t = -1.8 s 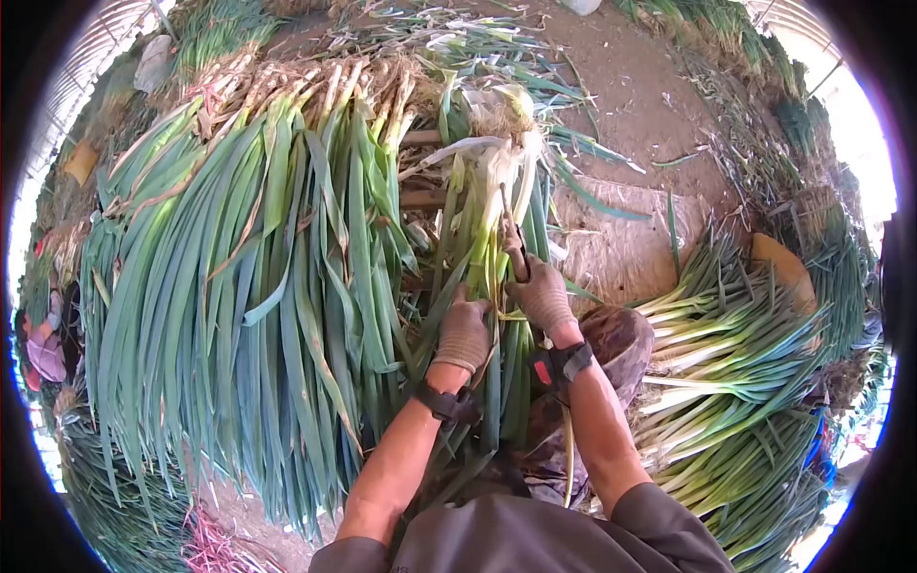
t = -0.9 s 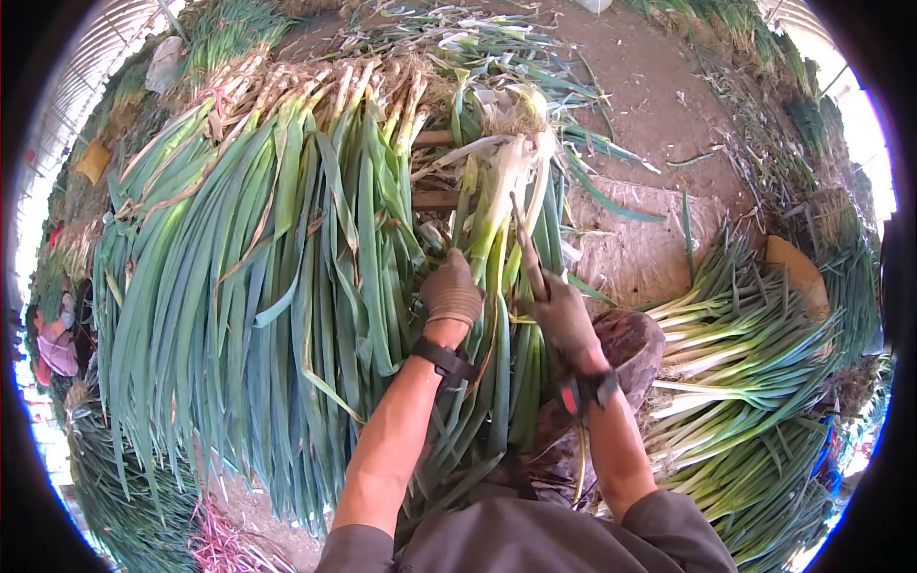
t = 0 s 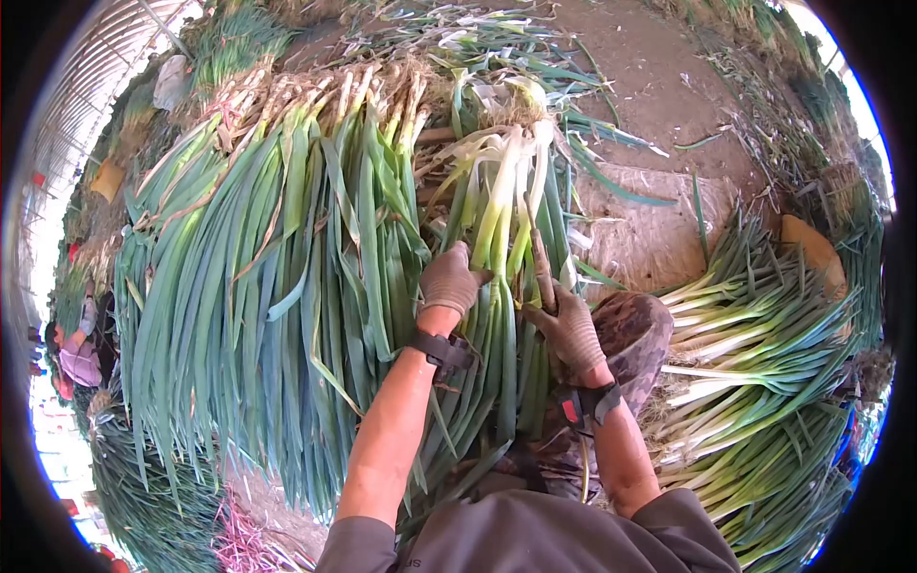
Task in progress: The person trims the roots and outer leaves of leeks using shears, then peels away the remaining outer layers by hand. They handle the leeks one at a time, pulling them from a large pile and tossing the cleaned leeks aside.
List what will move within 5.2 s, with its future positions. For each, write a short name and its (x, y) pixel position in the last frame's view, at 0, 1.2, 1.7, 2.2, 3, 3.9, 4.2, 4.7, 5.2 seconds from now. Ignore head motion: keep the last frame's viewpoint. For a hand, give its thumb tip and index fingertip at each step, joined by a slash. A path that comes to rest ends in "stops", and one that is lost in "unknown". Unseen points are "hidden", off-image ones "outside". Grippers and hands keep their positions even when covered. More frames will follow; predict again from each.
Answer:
slim brown metal trimming tool: (542, 269) (540, 264) (541, 231) (473, 245) (511, 248) (449, 352) (436, 349) (428, 348) (426, 309)
bunch of long green leeks: (390, 183) (390, 183) (390, 183) (378, 164) (352, 177) (361, 295) stops
left hand: (489, 278)/(464, 258) (479, 275)/(457, 252) (503, 274)/(478, 273) (408, 197)/(385, 161) (340, 260)/(326, 220) (353, 426)/(327, 388) (351, 426)/(331, 389) stops
right hand: (524, 315)/(536, 298) (531, 303)/(541, 293) (532, 269)/(537, 265) (481, 303)/(481, 288) (510, 305)/(515, 299) (460, 413)/(468, 397) (447, 407)/(459, 392) (437, 408)/(451, 393) (430, 364)/(444, 349)

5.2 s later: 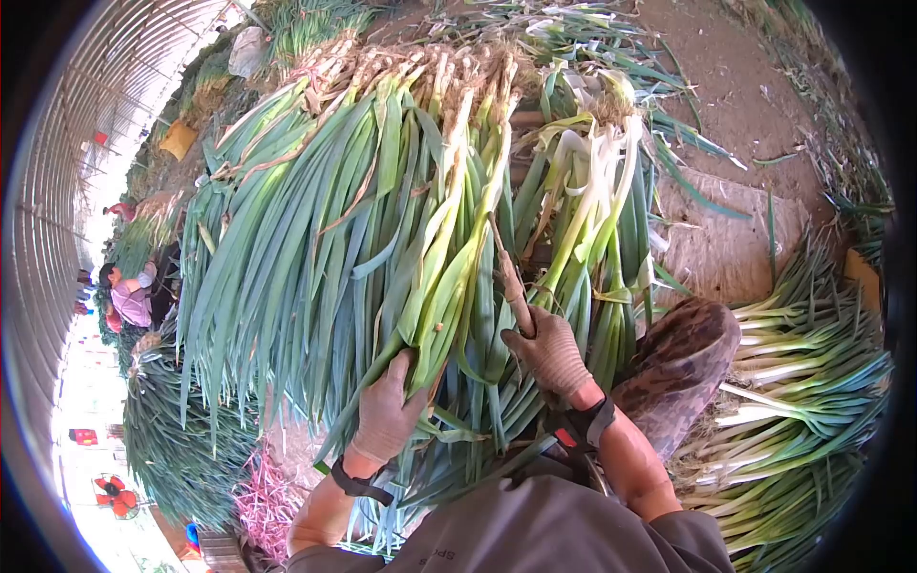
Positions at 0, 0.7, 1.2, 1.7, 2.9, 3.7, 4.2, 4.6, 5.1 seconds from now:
slim brown metal trimming tool: (512, 284) (525, 217) (536, 184) (544, 318) (521, 304) (516, 212) (537, 239) (537, 238) (560, 310)
bunch of long green leeks: (451, 265) (453, 259) (454, 262) (476, 325) (471, 303) (474, 286) (481, 283) (483, 285) (486, 295)
left hand: (423, 388)/(411, 349) (422, 389)/(409, 350) (421, 388)/(409, 350) (441, 439)/(435, 399) (464, 315)/(455, 295) (467, 316)/(458, 294) (483, 331)/(479, 310) (484, 332)/(481, 311) (504, 348)/(496, 332)
right hand: (508, 337)/(523, 326) (517, 257)/(530, 253) (532, 224)/(542, 224) (542, 375)/(557, 360) (523, 357)/(540, 344) (514, 253)/(530, 250) (533, 286)/(547, 279) (535, 288)/(551, 280) (558, 376)/(568, 357)

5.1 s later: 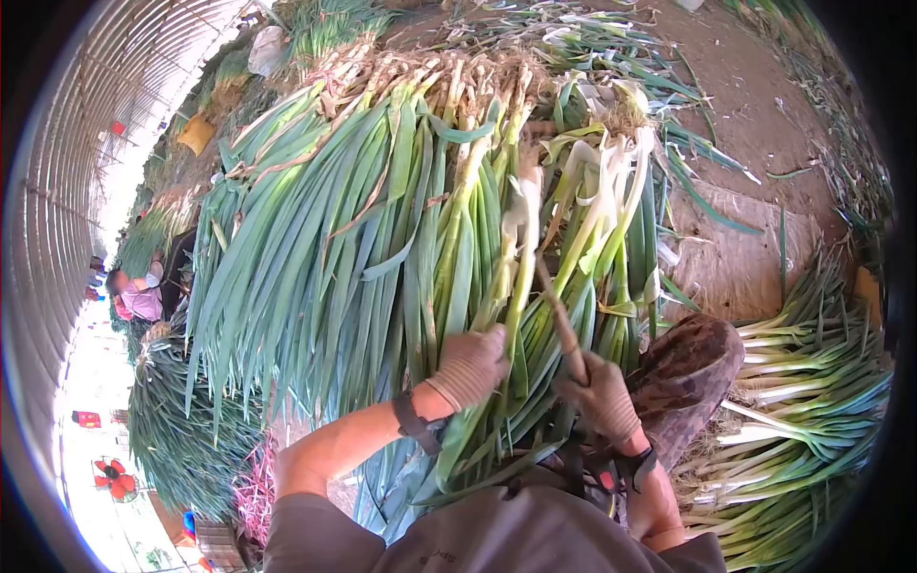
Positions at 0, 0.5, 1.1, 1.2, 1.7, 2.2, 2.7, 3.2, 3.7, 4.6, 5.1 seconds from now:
slim brown metal trimming tool: (562, 322) (515, 301) (530, 349) (527, 361) (525, 304) (527, 231) (530, 214) (526, 306) (530, 234) (507, 320) (526, 296)
bunch of long green leeks: (490, 304) (466, 258) (480, 276) (482, 272) (482, 271) (484, 265) (485, 264) (487, 265) (490, 260) (470, 266) (481, 265)
left hand: (504, 357)/(497, 341) (456, 265)/(441, 239) (486, 295)/(465, 271) (486, 295)/(466, 272) (483, 291)/(469, 272) (486, 293)/(468, 276) (485, 284)/(469, 268) (485, 272)/(471, 256) (487, 275)/(474, 258) (439, 287)/(430, 276) (470, 296)/(458, 271)
right hand: (555, 388)/(567, 369) (513, 356)/(527, 325) (526, 405)/(543, 370) (526, 415)/(543, 380) (522, 356)/(542, 335) (522, 272)/(541, 266) (526, 253)/(544, 254) (523, 361)/(542, 336) (525, 277)/(545, 270) (513, 369)/(524, 342) (531, 362)/(540, 342)

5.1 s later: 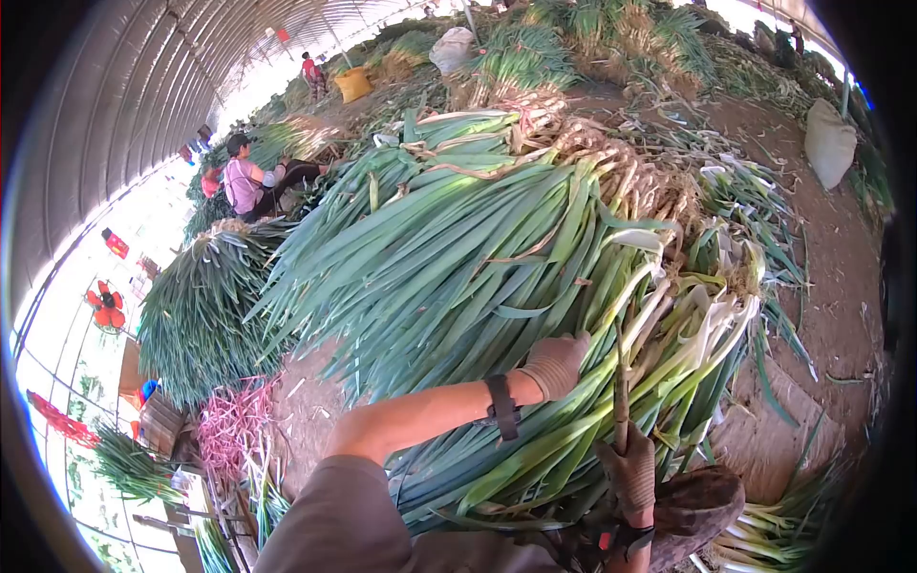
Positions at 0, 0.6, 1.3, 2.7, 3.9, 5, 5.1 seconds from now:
slim brown metal trimming tool: (622, 394) (608, 416) (611, 387) (654, 318) (646, 417) (638, 427) (662, 436)
bunch of long green leeks: (595, 351) (596, 363) (599, 358) (602, 351) (608, 373) (599, 380) (586, 374)
left hand: (573, 371)/(574, 346) (578, 355)/(574, 338) (583, 356)/(574, 339) (583, 359)/(576, 343) (599, 398)/(596, 365) (581, 401)/(588, 370) (579, 387)/(586, 355)
right hand: (600, 446)/(610, 434) (585, 458)/(604, 440) (590, 421)/(608, 413) (635, 345)/(647, 351) (617, 454)/(630, 449) (619, 463)/(634, 453) (632, 462)/(651, 455)

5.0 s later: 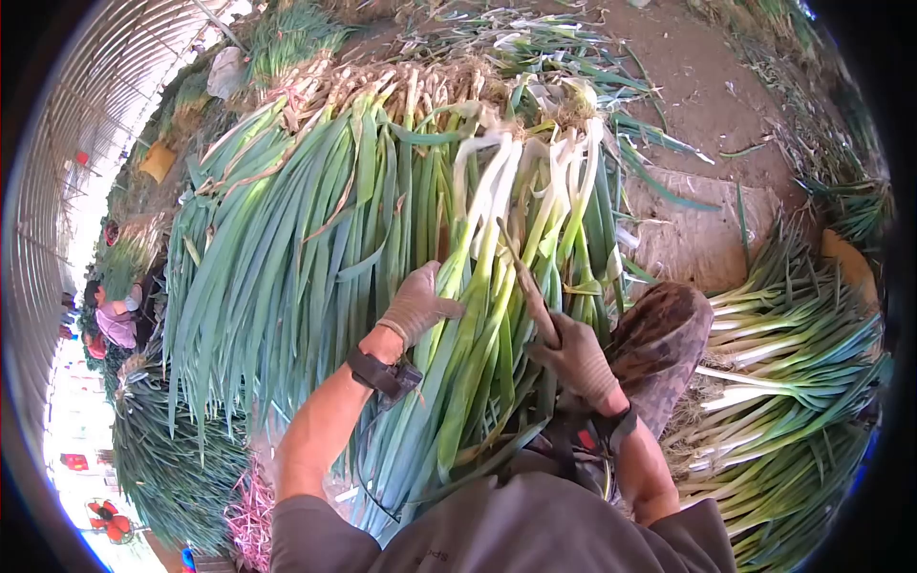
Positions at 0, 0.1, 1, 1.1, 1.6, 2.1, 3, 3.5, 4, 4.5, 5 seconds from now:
slim brown metal trimming tool: (533, 298) (566, 291) (568, 320) (568, 323) (569, 338) stops
bunch of long green leeks: (467, 279) (447, 282) (388, 273) (380, 265) (441, 189) (482, 126) (648, 61) (630, 290) (648, 293) (622, 316) (686, 305)
strip of outer leek skin and leaves: hidden hidden hidden hidden hidden hidden hidden hidden hidden (540, 246) (529, 225)
left hand: (461, 309)/(452, 277) (446, 298)/(438, 264) (384, 291)/(380, 252) (376, 286)/(372, 244) (402, 227)/(400, 185) (483, 187)/(469, 138) (427, 128)/(331, 99) (368, 109)/(382, 122) (566, 208)/(520, 169) (550, 249)/(532, 240) (513, 195)/(504, 187)
right hand: (537, 341)/(550, 323) (552, 333)/(569, 314) (480, 287)/(503, 282) (494, 257)/(518, 250) (525, 136)/(546, 149) (480, 65)/(506, 84) (633, 65)/(588, 3) (617, 302)/(618, 263) (628, 302)/(644, 287) (616, 327)/(618, 284) (665, 304)/(671, 289)

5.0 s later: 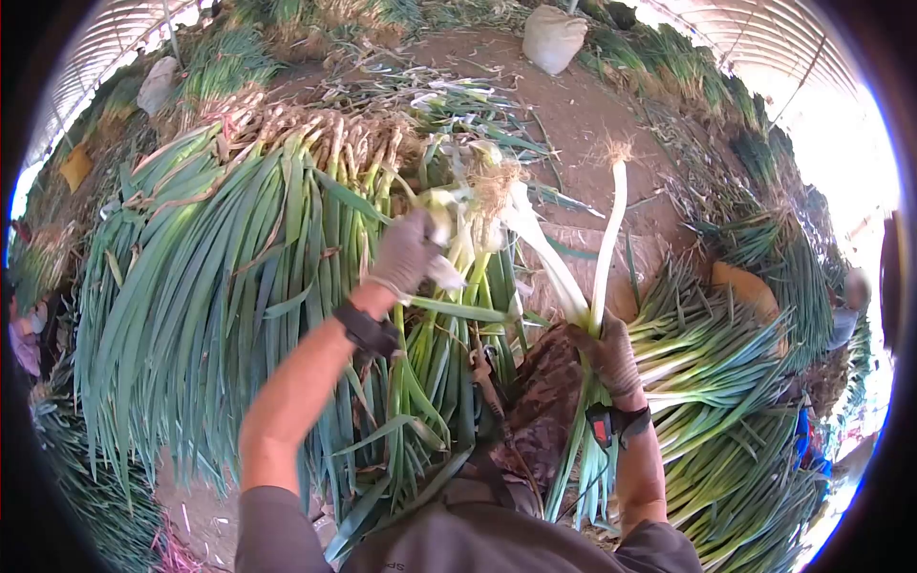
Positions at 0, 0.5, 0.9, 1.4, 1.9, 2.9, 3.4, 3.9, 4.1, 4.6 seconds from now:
bunch of long green leeks: (590, 327) (565, 341) (574, 359) (584, 394) (559, 327) (443, 299) (450, 307) (743, 333) (721, 428) (695, 447)
strip of outer leek skin and leaves: (441, 272) (470, 278) (418, 203) (336, 144) (341, 188) stops
left hand: (438, 242)/(430, 235) (492, 254)/(483, 229) (413, 185)/(413, 175) (328, 111)/(327, 110) (463, 312)/(490, 221) (467, 331)/(469, 336) (453, 296)/(456, 308) (744, 246)/(721, 220) (639, 309)/(618, 270) (438, 331)/(425, 318)
right hand: (572, 328)/(575, 316) (548, 346)/(558, 325) (553, 376)/(556, 342) (572, 402)/(574, 376) (560, 344)/(553, 311) (483, 370)/(491, 344) (466, 410)/(473, 375) (709, 406)/(730, 395) (680, 441)/(687, 445) (669, 449)/(677, 463)

